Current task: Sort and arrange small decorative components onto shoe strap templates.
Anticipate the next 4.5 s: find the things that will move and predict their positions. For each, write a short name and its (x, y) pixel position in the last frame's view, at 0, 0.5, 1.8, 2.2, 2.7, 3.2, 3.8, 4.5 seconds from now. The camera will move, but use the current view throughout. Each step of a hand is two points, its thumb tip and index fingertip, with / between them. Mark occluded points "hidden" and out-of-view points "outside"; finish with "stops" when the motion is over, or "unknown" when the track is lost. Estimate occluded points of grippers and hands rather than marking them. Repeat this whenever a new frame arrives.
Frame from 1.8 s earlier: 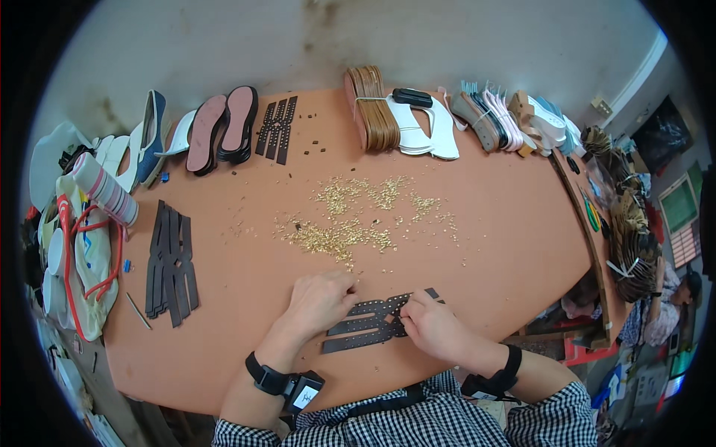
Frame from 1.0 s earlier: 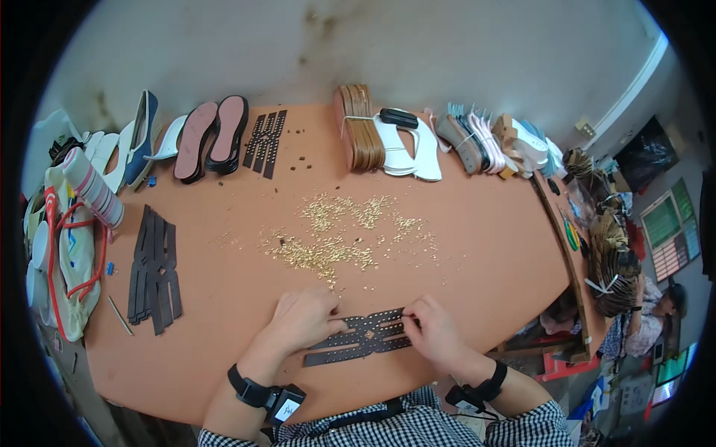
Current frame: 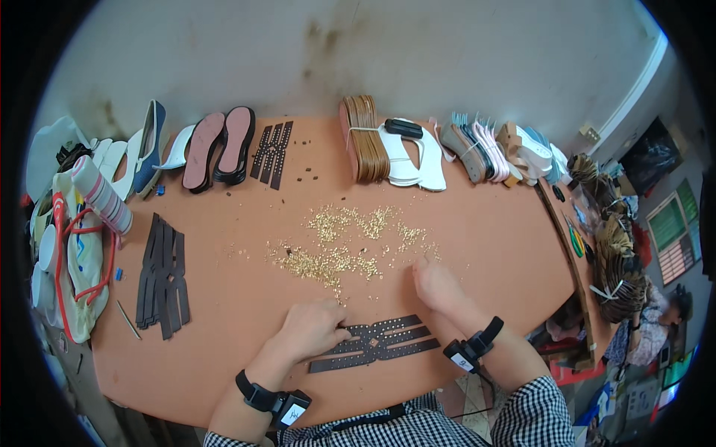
right hand: (419, 274)/(421, 272) (407, 312)/(411, 310) (390, 337)/(390, 329) (389, 337)/(389, 331) (389, 339)/(390, 335) (380, 343)/(389, 335) (382, 332)/(385, 329) (422, 269)/(422, 269)

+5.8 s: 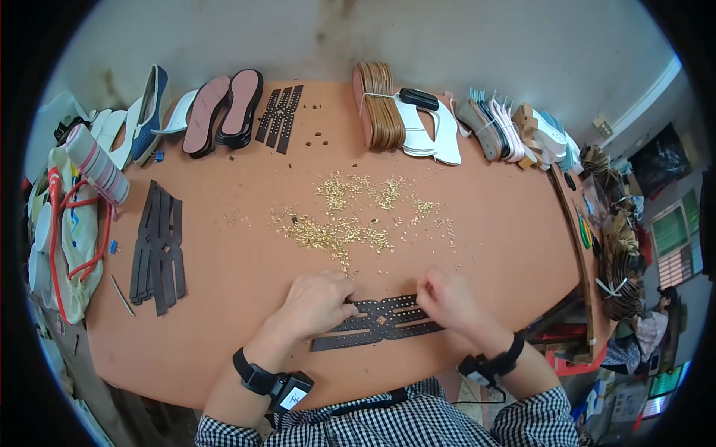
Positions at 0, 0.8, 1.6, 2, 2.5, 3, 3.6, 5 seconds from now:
right hand: (421, 289)/(423, 285) (424, 320)/(427, 313) stops

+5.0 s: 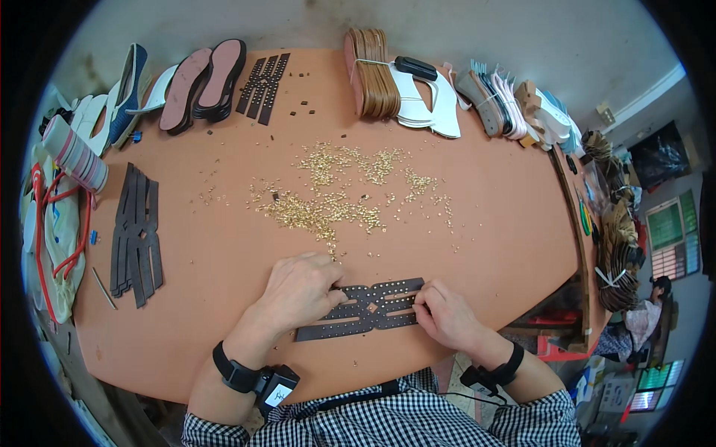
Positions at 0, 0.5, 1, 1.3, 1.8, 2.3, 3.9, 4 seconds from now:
right hand: (419, 308)/(422, 302) (419, 308)/(423, 302) (419, 308)/(423, 301) (418, 308)/(422, 303) (416, 305)/(420, 300) (414, 303)/(417, 297) (392, 218)/(417, 181) (383, 214)/(411, 174)

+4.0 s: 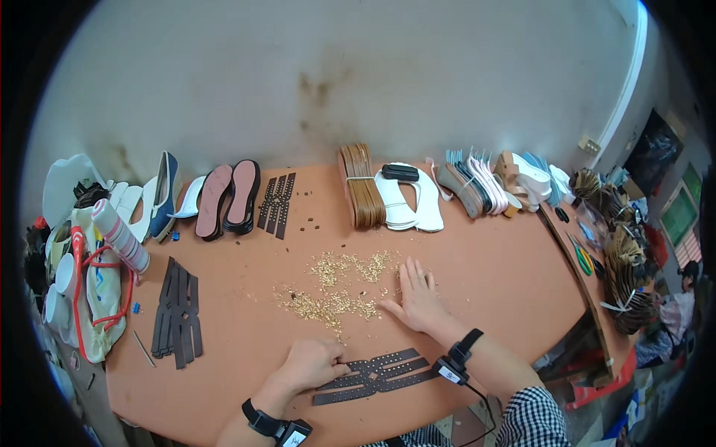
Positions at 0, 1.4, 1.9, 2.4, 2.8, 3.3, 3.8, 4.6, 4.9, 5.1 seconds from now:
right hand: (383, 304)/(403, 268) (376, 335)/(391, 289) (350, 302)/(366, 260) (383, 318)/(402, 276) (403, 293)/(402, 288) (384, 295)/(383, 269) (396, 318)/(399, 291) (393, 273)/(391, 273) stops

